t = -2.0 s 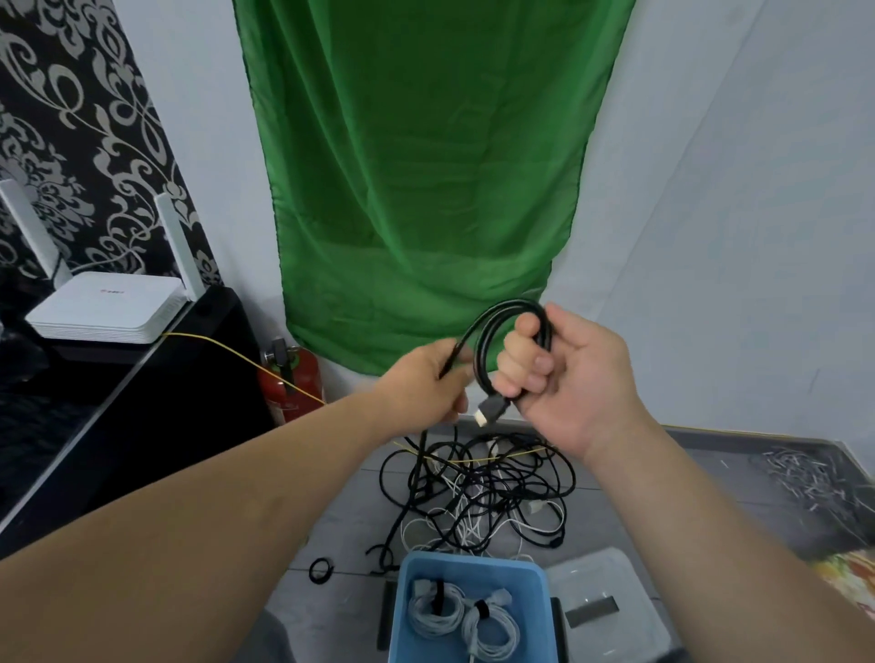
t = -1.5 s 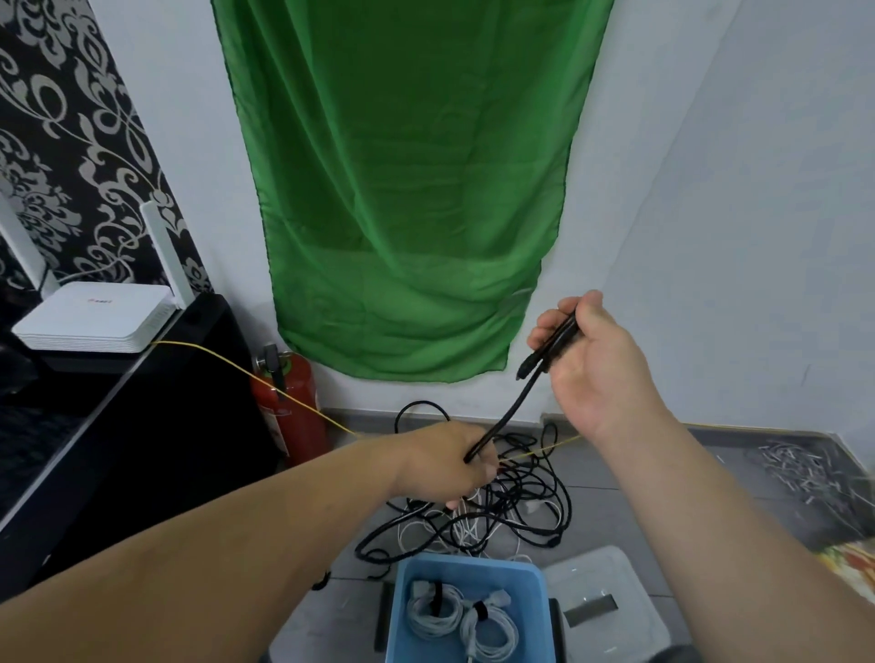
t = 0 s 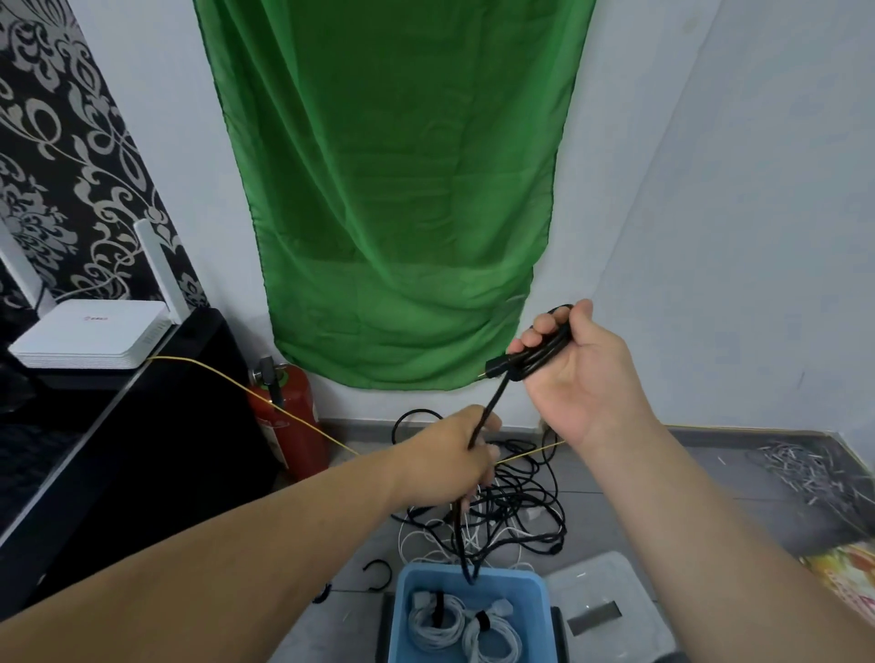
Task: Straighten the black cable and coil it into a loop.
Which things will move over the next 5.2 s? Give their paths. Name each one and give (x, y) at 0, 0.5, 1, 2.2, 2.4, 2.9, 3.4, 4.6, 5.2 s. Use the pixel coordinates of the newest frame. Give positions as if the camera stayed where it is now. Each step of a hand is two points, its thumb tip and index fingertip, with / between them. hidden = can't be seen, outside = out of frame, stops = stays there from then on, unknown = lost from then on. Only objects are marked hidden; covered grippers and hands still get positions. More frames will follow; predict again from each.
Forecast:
thick black HDMI cable: (526, 358) (573, 327) (471, 389) (506, 365) (484, 375) (510, 349) (556, 358) (466, 392) (515, 351)
left hand: (493, 447)/(500, 432) (499, 396)/(488, 415) (444, 328)/(453, 315) (474, 351)/(461, 350) (450, 338)/(452, 328) (462, 406)/(462, 405) (512, 494)/(492, 487) (427, 340)/(428, 330) (459, 415)/(460, 417)
right hand: (576, 302)/(559, 317) (539, 326)/(555, 352) (479, 335)/(492, 380) (514, 331)/(518, 379) (479, 340)/(487, 388) (555, 302)/(538, 322) (605, 310)/(579, 322) (456, 345)/(461, 400) (563, 296)/(546, 321)

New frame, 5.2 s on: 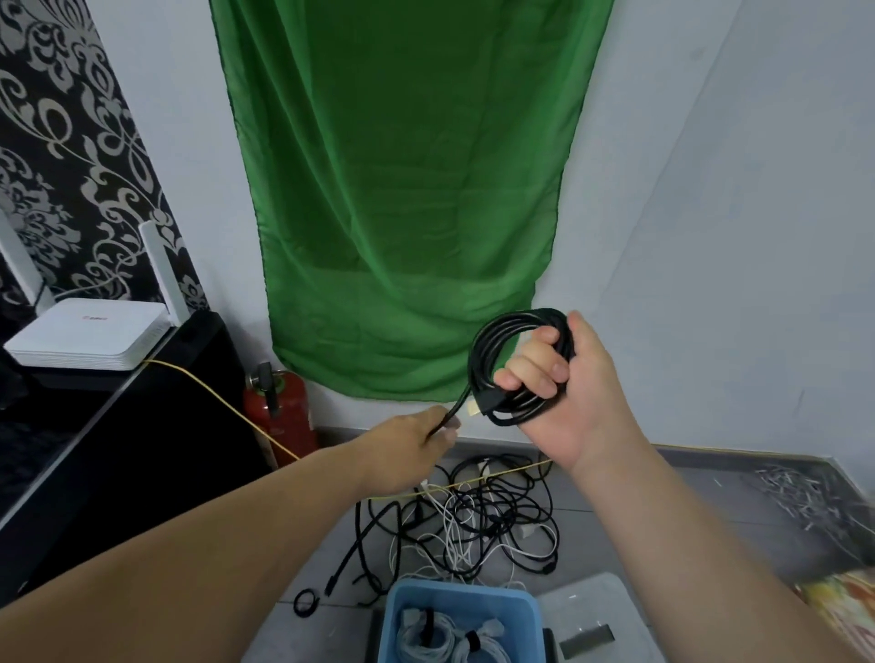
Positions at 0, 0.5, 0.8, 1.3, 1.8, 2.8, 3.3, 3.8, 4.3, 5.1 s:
thick black HDMI cable: (517, 366) (619, 345) (542, 364) (488, 400) (543, 367) (494, 410) (478, 400) (553, 387) (611, 356) (498, 436)
left hand: (458, 430)/(458, 431) (517, 455)/(512, 455) (508, 400)/(489, 390) (441, 339)/(458, 325) (442, 419)/(441, 427) (464, 396)/(451, 391) (432, 361)/(448, 379) (452, 462)/(456, 472) (515, 493)/(524, 493) (489, 388)/(500, 375)
right hand: (566, 313)/(550, 338) (591, 302)/(573, 341) (507, 335)/(523, 385) (496, 332)/(504, 389) (601, 312)/(586, 343) (482, 373)/(508, 429) (501, 328)/(498, 382) (609, 340)/(589, 364) (584, 324)/(573, 367) (492, 349)/(489, 424)

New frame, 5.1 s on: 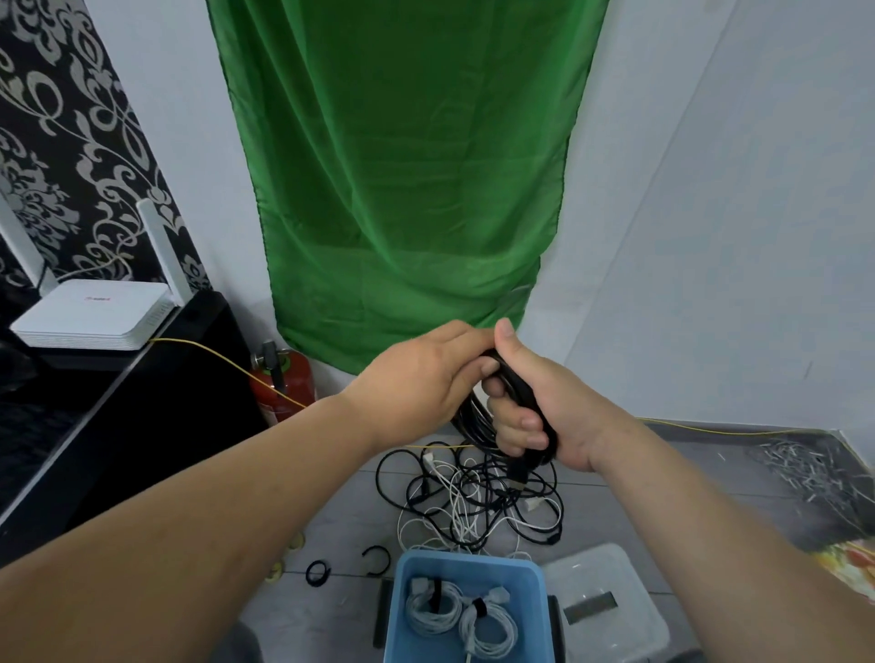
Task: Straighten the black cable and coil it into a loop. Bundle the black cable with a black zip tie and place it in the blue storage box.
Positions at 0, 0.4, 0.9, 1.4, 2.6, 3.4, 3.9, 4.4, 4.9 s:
thick black HDMI cable: (503, 407) (502, 442) (458, 478) (395, 471) (420, 499) (425, 466) (430, 427) (423, 434) (445, 421)
black cable tie strap: (379, 559) (379, 559) (379, 559) (379, 559) (379, 559) (371, 494) (372, 352) (427, 360) (447, 358)
left hand: (494, 360)/(505, 347) (473, 432)/(464, 428) (430, 467)/(429, 459) (368, 468)/(377, 456) (359, 579)/(360, 569) (368, 501)/(370, 492) (364, 383)/(397, 343) (418, 382)/(435, 346) (426, 374)/(450, 340)
right hand: (497, 320)/(494, 396) (463, 365)/(487, 449) (422, 389)/(436, 465) (394, 406)/(412, 455) (420, 455)/(434, 497) (428, 417)/(434, 467) (423, 367)/(440, 424) (422, 371)/(437, 427) (465, 355)/(461, 408)

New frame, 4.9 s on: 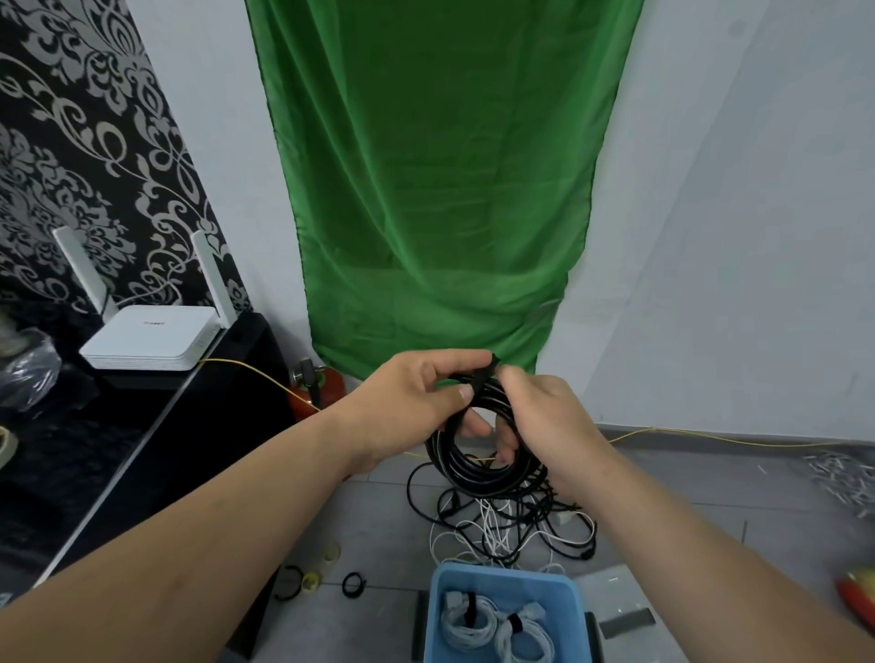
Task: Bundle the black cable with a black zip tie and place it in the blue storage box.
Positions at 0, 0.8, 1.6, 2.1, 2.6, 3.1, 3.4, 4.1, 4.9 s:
thick black HDMI cable: (483, 437) (490, 439) (484, 440) (483, 443) (491, 452) (506, 449) (504, 450) (493, 451) (498, 456)
black cable tie strap: (483, 376) (482, 387) hidden hidden hidden hidden (477, 412) (470, 416) hidden
left hand: (464, 392)/(485, 359) (478, 403)/(501, 359) (479, 412)/(477, 374) (480, 402)/(471, 385) (480, 414)/(478, 398) (496, 418)/(498, 402) (495, 431)/(506, 412) (490, 447)/(481, 420) (488, 405)/(489, 416)
right hand: (501, 373)/(498, 425) (505, 370)/(489, 405) (498, 374)/(488, 398) (503, 388)/(490, 408) (485, 399)/(464, 431) (490, 410)/(489, 414) (496, 408)/(493, 409) (494, 408)/(488, 411) (493, 396)/(494, 405)

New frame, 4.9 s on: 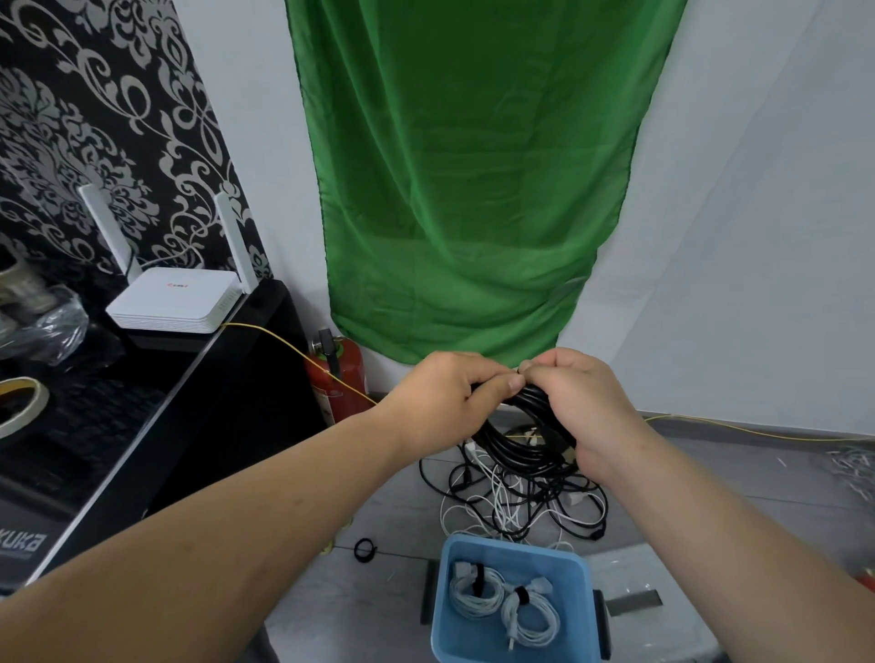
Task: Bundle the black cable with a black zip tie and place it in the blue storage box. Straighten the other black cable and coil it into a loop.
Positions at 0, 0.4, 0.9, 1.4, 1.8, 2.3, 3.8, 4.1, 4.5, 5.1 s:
thick black HDMI cable: (522, 429) (525, 434) (497, 441) (510, 447) (507, 552) (504, 607) (494, 605) stops
black cable tie strap: hidden hidden (489, 385) (495, 394) (509, 494) hidden hidden hidden hidden hidden
thin black cable: (522, 492) (522, 492) (522, 492) (522, 492) (522, 492) (522, 492) (522, 492) (522, 492) (536, 443) (546, 428)
left hand: (513, 378)/(513, 390) (515, 379)/(522, 376) (501, 363)/(495, 372) (496, 406)/(491, 397) (507, 505)/(495, 492) (484, 564)/(473, 566) (470, 544)/(483, 521) (461, 544)/(468, 538) (508, 528)/(505, 529) (516, 442)/(525, 433)
right hand: (517, 370)/(518, 379) (513, 371)/(512, 377) (505, 401)/(489, 389) (503, 415)/(503, 397) (511, 515)/(512, 495) (546, 588)/(531, 554) (521, 563)/(511, 568) (507, 534)/(516, 543) (535, 487)/(537, 504) (529, 465)/(525, 437)

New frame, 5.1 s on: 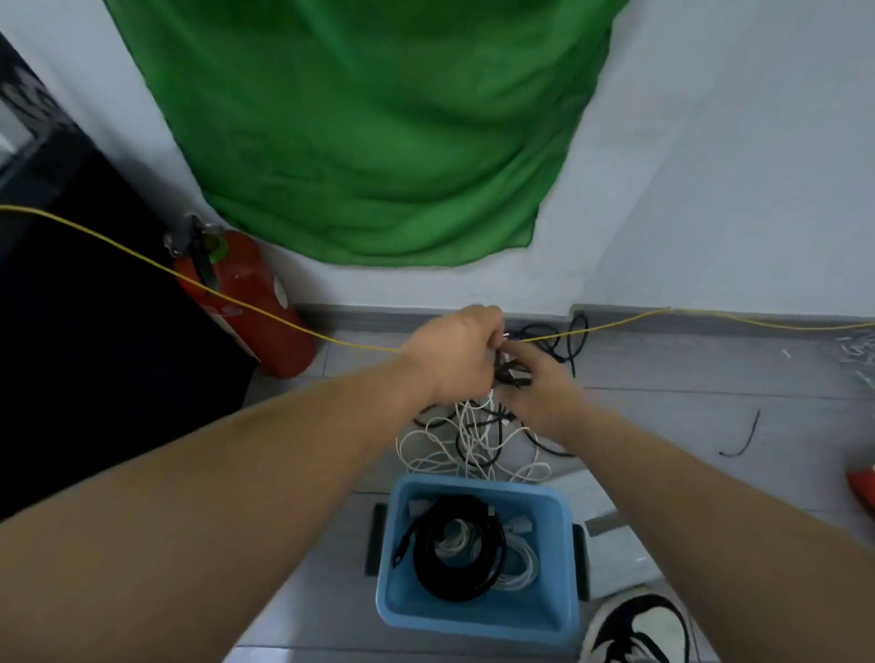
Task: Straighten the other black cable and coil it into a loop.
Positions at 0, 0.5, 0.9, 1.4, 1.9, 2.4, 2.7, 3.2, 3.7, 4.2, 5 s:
thin black cable: (511, 372) (557, 115) (430, 203) (447, 225) (478, 189) (559, 215) (563, 240) (472, 239) (500, 196) (636, 208) (446, 252)
left hand: (477, 362)/(490, 349) (341, 246)/(317, 289) (299, 76)/(333, 223) (391, 114)/(424, 239) (413, 67)/(434, 249) (450, 326)/(406, 399) (507, 349)/(470, 360) (458, 225)/(411, 211) (437, 336)/(440, 353) (559, 291)/(505, 342) (398, 124)/(374, 207)
right hand: (497, 389)/(492, 352) outside/(771, 13) (516, 223)/(488, 261) (413, 298)/(366, 289) (501, 122)/(481, 163) (692, 19)/outside (623, 102)/(590, 98) (486, 202)/(466, 266) (617, 26)/(661, 15) (718, 57)/(680, 87) (479, 144)/(466, 214)

